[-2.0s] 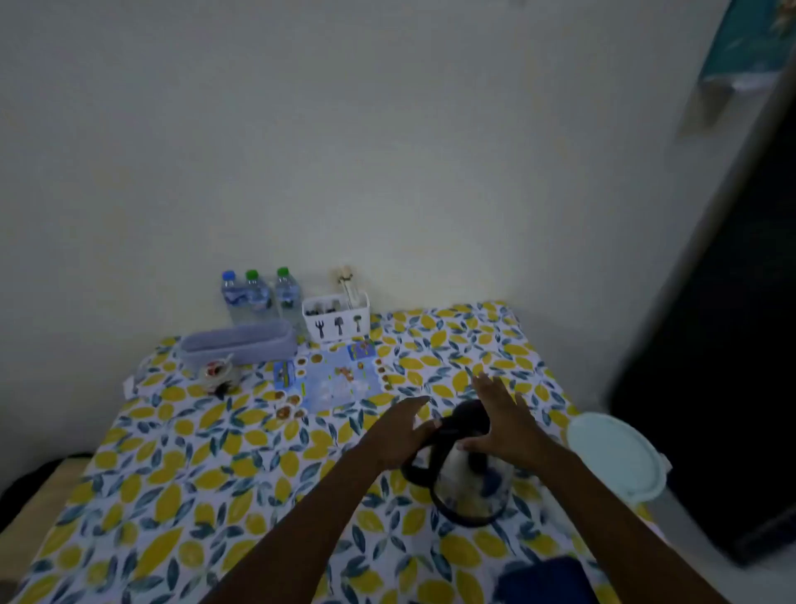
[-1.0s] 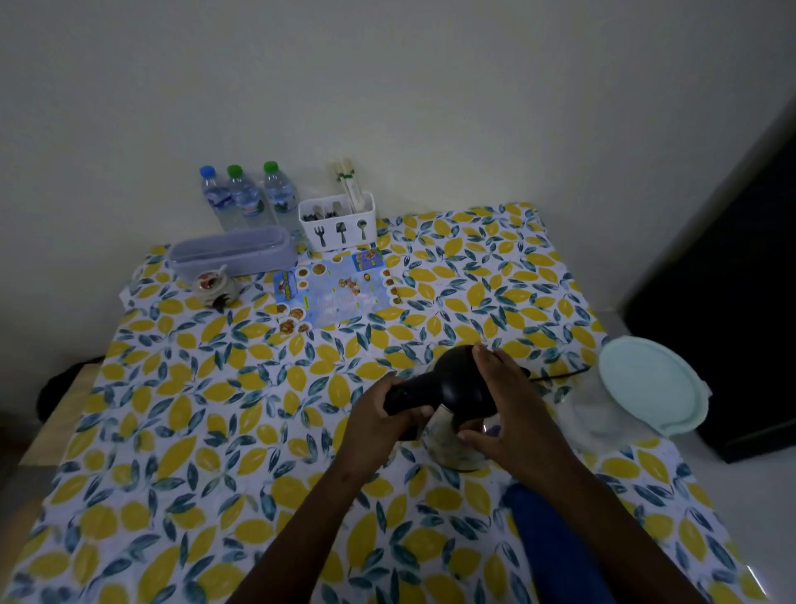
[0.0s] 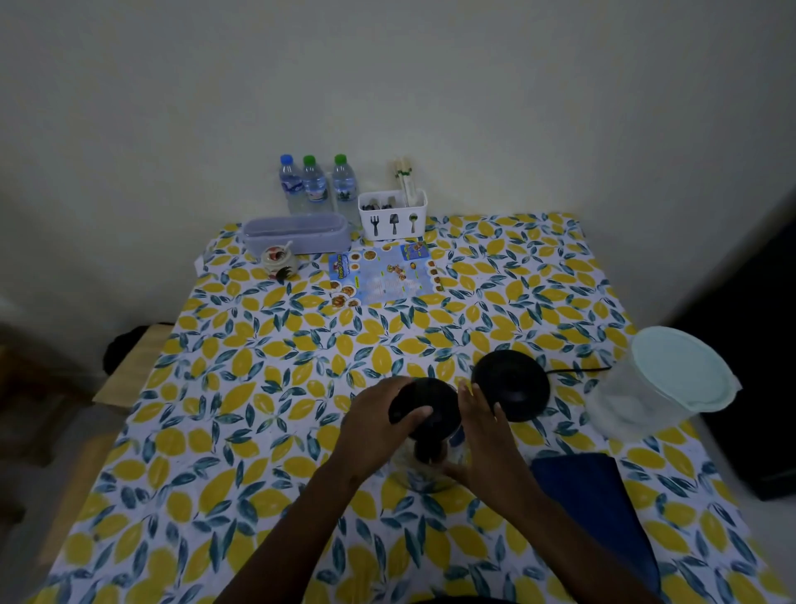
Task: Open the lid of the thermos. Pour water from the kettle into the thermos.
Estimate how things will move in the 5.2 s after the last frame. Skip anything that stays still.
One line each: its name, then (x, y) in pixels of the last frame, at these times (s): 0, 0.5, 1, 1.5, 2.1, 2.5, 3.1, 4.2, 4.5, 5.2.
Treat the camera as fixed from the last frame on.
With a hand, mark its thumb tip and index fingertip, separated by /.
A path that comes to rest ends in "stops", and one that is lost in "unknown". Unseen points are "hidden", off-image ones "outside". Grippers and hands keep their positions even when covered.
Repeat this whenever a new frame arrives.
clear plastic pitcher with mint lid: (657, 386) (657, 386) (657, 386) (657, 386) (657, 386) (657, 386) (664, 386) (552, 404) (522, 391) (516, 375)
left hand: (430, 407)/(417, 384) (443, 407)/(410, 377) (370, 391)/(391, 385) (361, 388)/(358, 357) (611, 432)/(614, 397) (688, 406)/(683, 369) (695, 422)/(686, 365) (582, 412)/(553, 350) (535, 387)/(502, 339) (513, 368)/(472, 334)
right hand: (430, 461)/(463, 387) (433, 462)/(464, 393) (434, 462)/(467, 394) (451, 459)/(473, 401) (636, 481)/(662, 450) (745, 441)/(760, 426) (727, 377)/(714, 397) (577, 346)/(609, 365) (529, 331)/(549, 337) (505, 321)/(521, 319)

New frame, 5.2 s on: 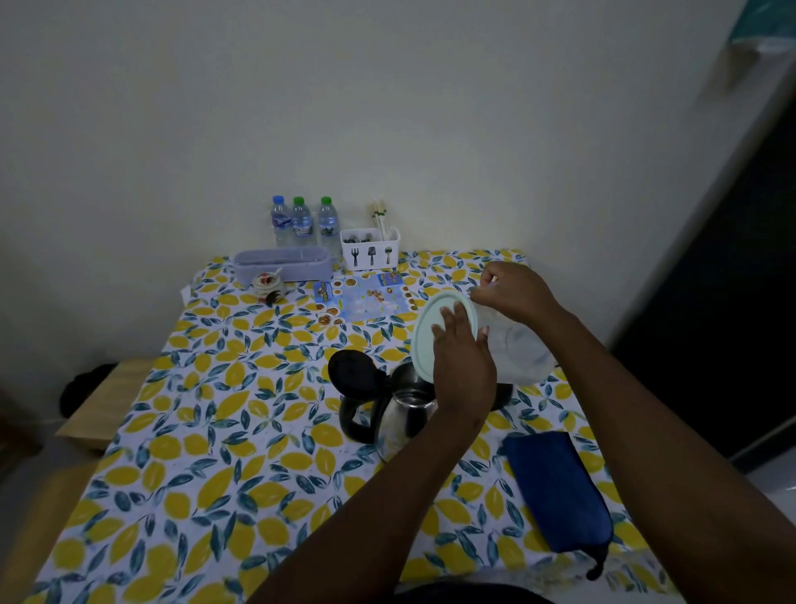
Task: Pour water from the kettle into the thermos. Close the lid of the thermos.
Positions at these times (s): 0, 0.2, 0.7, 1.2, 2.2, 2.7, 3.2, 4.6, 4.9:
clear plastic pitcher with mint lid: (485, 341) (485, 341) (486, 344) (487, 344) (484, 343) (488, 359) (551, 364) (587, 361) (587, 361)
left hand: (483, 327)/(451, 309) (483, 327)/(451, 306) (483, 333)/(451, 311) (482, 333)/(450, 312) (478, 332)/(448, 312) (501, 343)/(480, 315) (583, 369)/(573, 333) (578, 372)/(576, 347) (511, 385)/(510, 364)
right hand: (474, 297)/(486, 295) (474, 295)/(488, 292) (475, 298)/(487, 295) (473, 297)/(486, 294) (472, 297)/(482, 295) (502, 314)/(510, 317) (585, 339)/(591, 347) (619, 371)/(633, 350) (530, 402)/(555, 363)

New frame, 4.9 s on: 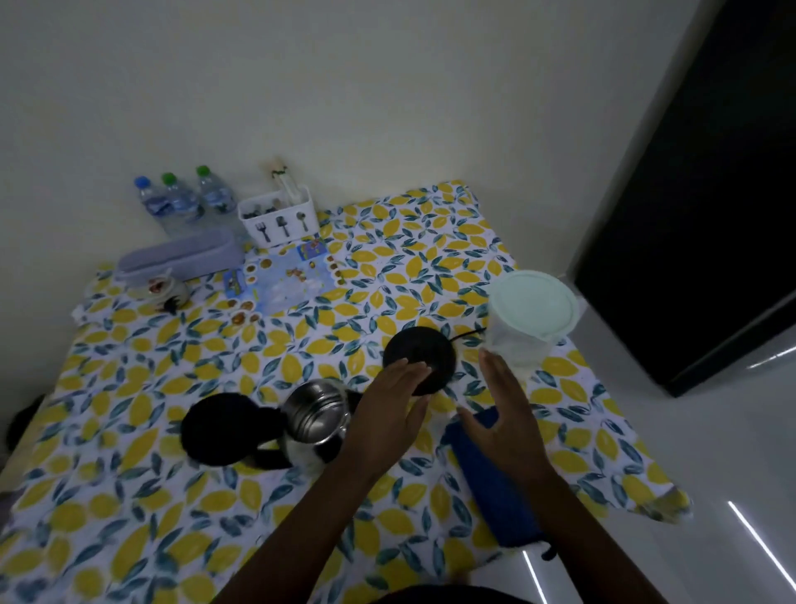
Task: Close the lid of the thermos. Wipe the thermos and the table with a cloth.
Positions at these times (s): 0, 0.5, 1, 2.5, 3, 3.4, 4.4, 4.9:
steel kettle with black hinged lid and handle: (318, 427) (328, 437) (323, 444) (314, 435) (314, 435) (339, 446) (318, 442) (323, 434)
dark blue cloth: (501, 483) (501, 483) (501, 483) (502, 471) (493, 461) (408, 430) (344, 473) (330, 493)
left hand: (421, 397)/(420, 367) (253, 429)/(246, 398) (267, 425)/(242, 370) (421, 428)/(421, 405) (399, 416)/(402, 397) (336, 412)/(328, 383) (300, 414)/(296, 384) (286, 422)/(285, 396)
right hand: (448, 410)/(474, 356) (312, 477)/(348, 389) (328, 465)/(357, 384) (467, 478)/(478, 433) (483, 447)/(479, 421) (404, 400)/(395, 375) (339, 462)/(370, 415) (312, 490)/(373, 449)

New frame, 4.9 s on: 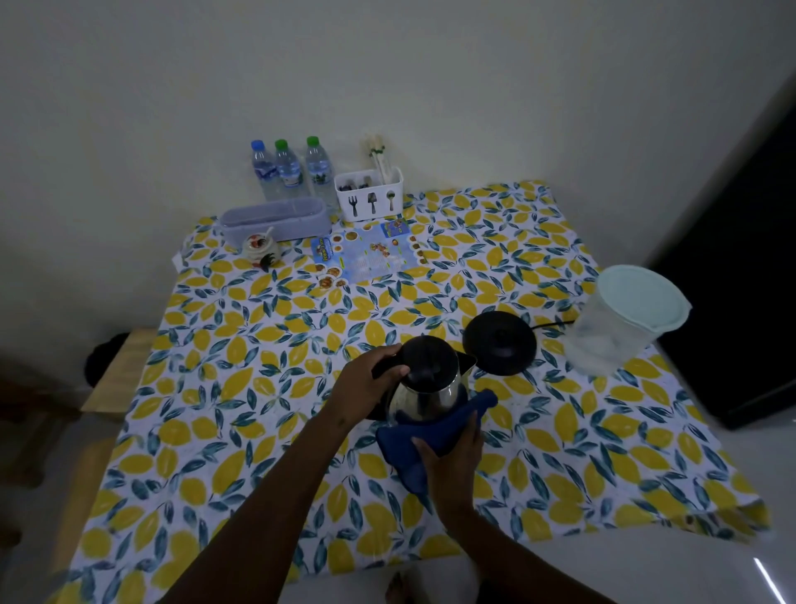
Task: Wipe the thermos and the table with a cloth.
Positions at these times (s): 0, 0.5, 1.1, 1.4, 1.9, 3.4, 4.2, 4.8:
steel kettle with black hinged lid and handle: (427, 389) (425, 388) (409, 338) stops
dark blue cloth: (427, 443) (446, 442) (492, 402) (488, 407) (440, 427) (462, 417) (491, 419) (569, 436)
left hand: (405, 368)/(399, 347) (404, 377)/(385, 370) (386, 327)/(368, 327) (375, 337)/(363, 327) (380, 476)/(350, 442) (387, 507)/(352, 453) (387, 505)/(352, 453) (460, 480)/(444, 436)
right hand: (414, 437)/(469, 411) (447, 427)/(458, 408) (480, 426)/(492, 384) (456, 417)/(475, 387) (419, 460)/(411, 431) (441, 422)/(448, 393) (470, 422)/(471, 396) (556, 458)/(549, 430)

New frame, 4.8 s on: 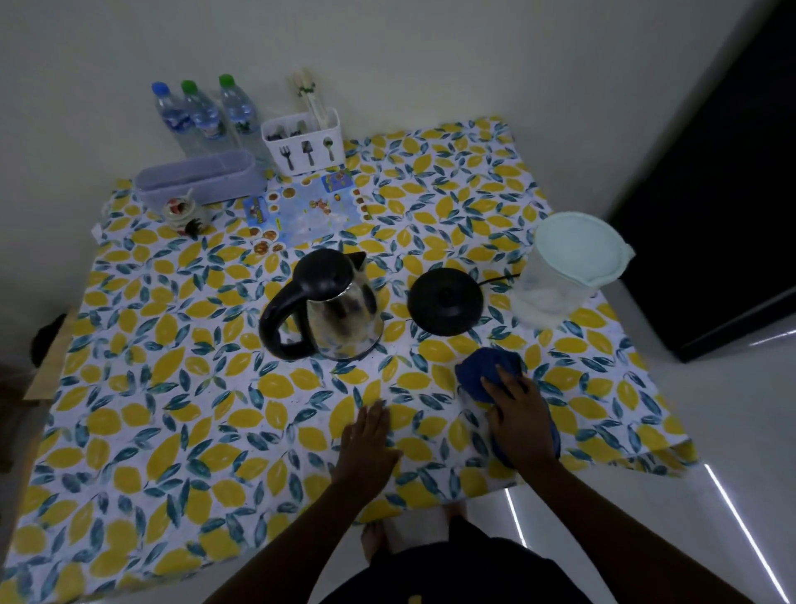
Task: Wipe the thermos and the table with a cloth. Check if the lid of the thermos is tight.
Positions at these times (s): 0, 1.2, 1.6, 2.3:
steel kettle with black hinged lid and handle: (336, 306) (336, 306) (332, 310) (386, 274)
dark blue cloth: (501, 399) (508, 367) stops
left hand: (399, 445)/(384, 403) (300, 328)/(279, 302) (298, 308)/(289, 306) (362, 261)/(349, 262)
right hand: (495, 417)/(489, 390) (343, 329)/(345, 268) (331, 323)/(312, 263) (389, 287)/(388, 217)

